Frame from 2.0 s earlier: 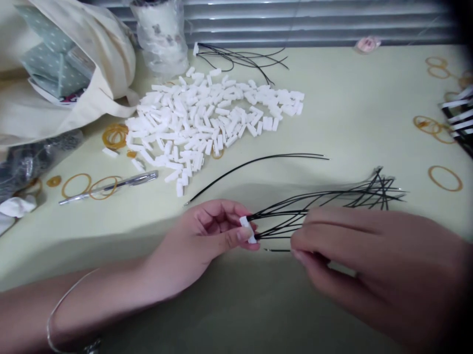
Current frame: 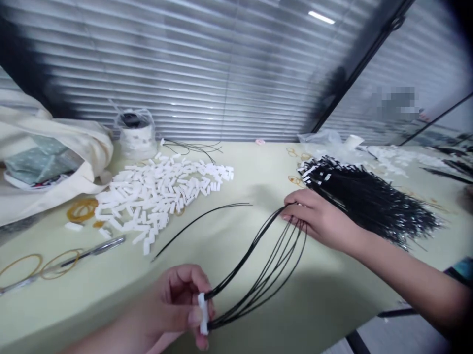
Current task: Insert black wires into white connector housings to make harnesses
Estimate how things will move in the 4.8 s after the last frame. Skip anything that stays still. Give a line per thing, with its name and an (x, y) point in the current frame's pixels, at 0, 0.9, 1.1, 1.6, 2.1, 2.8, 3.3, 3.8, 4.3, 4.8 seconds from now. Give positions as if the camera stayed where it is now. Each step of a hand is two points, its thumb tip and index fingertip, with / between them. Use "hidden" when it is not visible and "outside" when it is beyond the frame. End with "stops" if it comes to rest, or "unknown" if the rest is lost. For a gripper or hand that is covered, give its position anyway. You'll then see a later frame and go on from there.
white connector housing: hidden hidden hidden (203, 230) (196, 258) (202, 269) (206, 271) (207, 275) (208, 277) (204, 265)
black wire: (200, 216) (200, 216) (200, 216) (200, 216) (200, 216) (219, 210) (243, 226) (242, 228) (251, 231) (245, 224)
black wire: (198, 217) (198, 217) (198, 217) (198, 217) (198, 217) (216, 211) (245, 227) (249, 231) (242, 228) (245, 224)
left hand: (207, 314)/(206, 291) (220, 305)/(220, 327) (225, 323)/(225, 321) (207, 270)/(211, 263) (205, 264)/(214, 259) (210, 270)/(210, 273) (211, 269)/(211, 271) (212, 273)/(207, 278) (214, 274)/(208, 280) (205, 265)/(205, 267)
right hand: (286, 217)/(282, 216) (246, 193)/(244, 186) (215, 192)/(215, 186) (211, 233)/(203, 228) (209, 265)/(191, 251) (184, 237)/(185, 242) (220, 253)/(217, 260) (221, 259)/(225, 269) (221, 261)/(221, 271) (241, 264)/(237, 269)

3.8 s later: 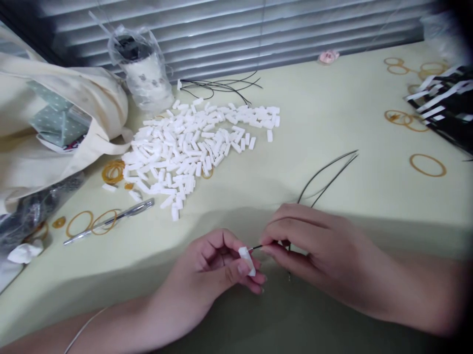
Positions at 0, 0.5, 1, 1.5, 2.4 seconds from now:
white connector housing: (247, 261) (248, 264) (241, 248) (246, 255) (248, 259)
black wire: (299, 200) (320, 205) (308, 194) (311, 195) (313, 198)
black wire: (313, 205) (300, 198) (305, 193) (327, 216) (318, 207)
left hand: (254, 261)/(247, 264) (256, 262)/(248, 267) (243, 247)/(243, 251) (251, 258)/(248, 257) (255, 261)/(249, 262)
right hand: (267, 245)/(273, 257) (268, 249)/(266, 258) (304, 259)/(293, 261) (285, 244)/(281, 254) (283, 252)/(278, 260)

